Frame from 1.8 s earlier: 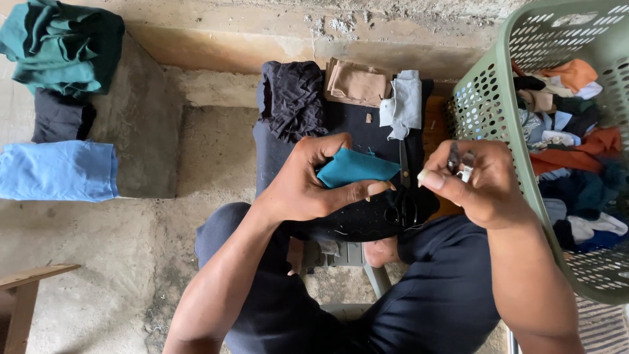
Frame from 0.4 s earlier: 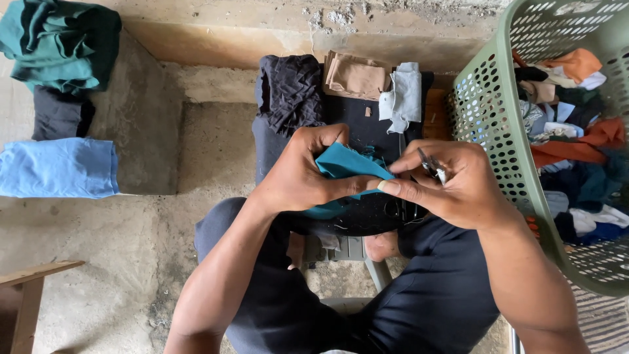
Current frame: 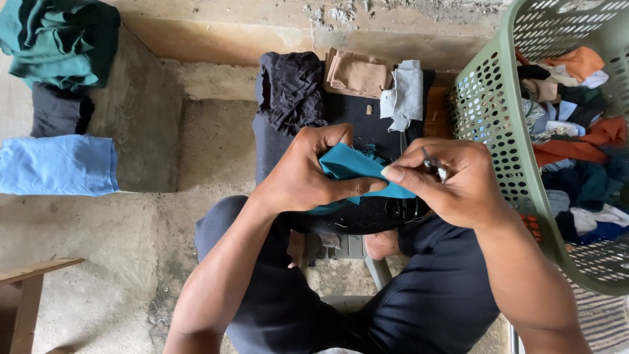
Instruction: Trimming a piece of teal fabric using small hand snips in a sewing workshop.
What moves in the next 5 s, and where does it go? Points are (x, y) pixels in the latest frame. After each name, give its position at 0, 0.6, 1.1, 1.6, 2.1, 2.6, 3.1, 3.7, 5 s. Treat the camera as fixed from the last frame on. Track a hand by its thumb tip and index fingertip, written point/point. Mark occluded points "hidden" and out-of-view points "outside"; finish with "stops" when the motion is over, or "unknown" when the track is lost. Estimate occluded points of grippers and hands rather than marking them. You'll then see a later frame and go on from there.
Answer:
teal fabric piece: (351, 165) (343, 154) (352, 163) (362, 171) (352, 164) (349, 160) (363, 173) (357, 166) (355, 163)
small metal hand snips: (434, 166) (496, 134) (451, 151) (434, 160) (494, 133) (452, 198) (430, 163) (468, 136) (434, 164)
left hand: (382, 187)/(340, 170) (365, 166)/(305, 151) (377, 185)/(344, 171) (390, 193)/(346, 174) (378, 183)/(338, 168) (376, 179)/(332, 165) (394, 198)/(356, 178) (380, 186)/(342, 171) (380, 185)/(344, 167)
right hand: (386, 170)/(391, 175) (442, 137)/(447, 150) (402, 173)/(406, 158) (388, 167)/(392, 170) (436, 133)/(441, 139) (419, 242)/(423, 223) (384, 173)/(386, 169) (423, 141)/(426, 144) (391, 186)/(393, 168)

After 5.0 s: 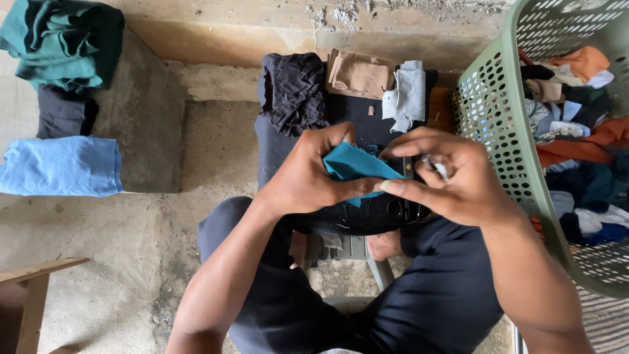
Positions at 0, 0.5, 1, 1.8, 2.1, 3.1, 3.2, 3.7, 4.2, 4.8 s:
teal fabric piece: (356, 165) (368, 167) (353, 163) (354, 162) (350, 153) (354, 161) (359, 164) (364, 168) (353, 159) (349, 147)
small metal hand snips: (435, 166) (443, 166) (439, 169) (479, 135) (524, 107) (445, 157) (433, 162) (436, 160) (498, 121) (522, 100)
left hand: (381, 187)/(345, 169) (379, 174)/(341, 171) (383, 177)/(332, 167) (379, 174)/(339, 163) (373, 167)/(317, 153) (382, 177)/(338, 164) (382, 178)/(339, 165) (389, 184)/(342, 168) (378, 173)/(333, 160) (366, 153)/(310, 149)
right hand: (392, 188)/(395, 170) (400, 179)/(405, 183) (399, 187)/(404, 178) (430, 138)/(431, 143) (472, 109)/(471, 116) (400, 181)/(398, 163) (392, 179)/(390, 164) (393, 164)/(398, 174) (445, 124)/(452, 141) (471, 103)/(470, 111)

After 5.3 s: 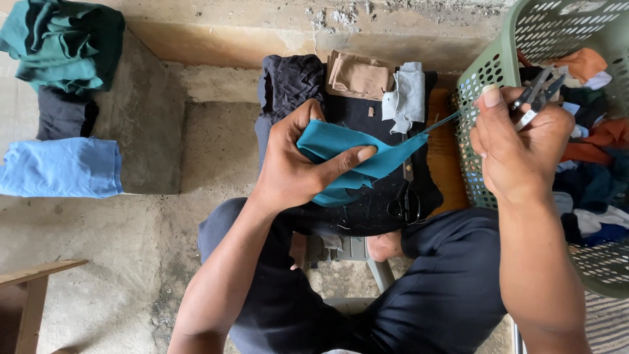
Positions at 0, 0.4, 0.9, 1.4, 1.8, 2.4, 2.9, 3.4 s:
teal fabric piece: (351, 144) (349, 140) (345, 137) (347, 141) (349, 145) (347, 138) (340, 135) (347, 146)
small metal hand snips: (536, 98) (541, 94) (512, 107) (468, 131) (460, 134) (478, 128) (457, 179) (453, 141)
left hand: (368, 152)/(312, 150) (367, 147)/(310, 146) (357, 141)/(299, 142) (362, 148)/(303, 146) (364, 153)/(302, 148) (360, 146)/(305, 143) (351, 140)/(294, 139) (363, 151)/(304, 147)
right hand: (488, 90)/(486, 117) (499, 84)/(498, 113) (472, 119)/(473, 133) (431, 148)/(423, 132) (423, 141)/(413, 144) (442, 122)/(439, 131) (418, 212)/(412, 191) (401, 164)/(406, 161)

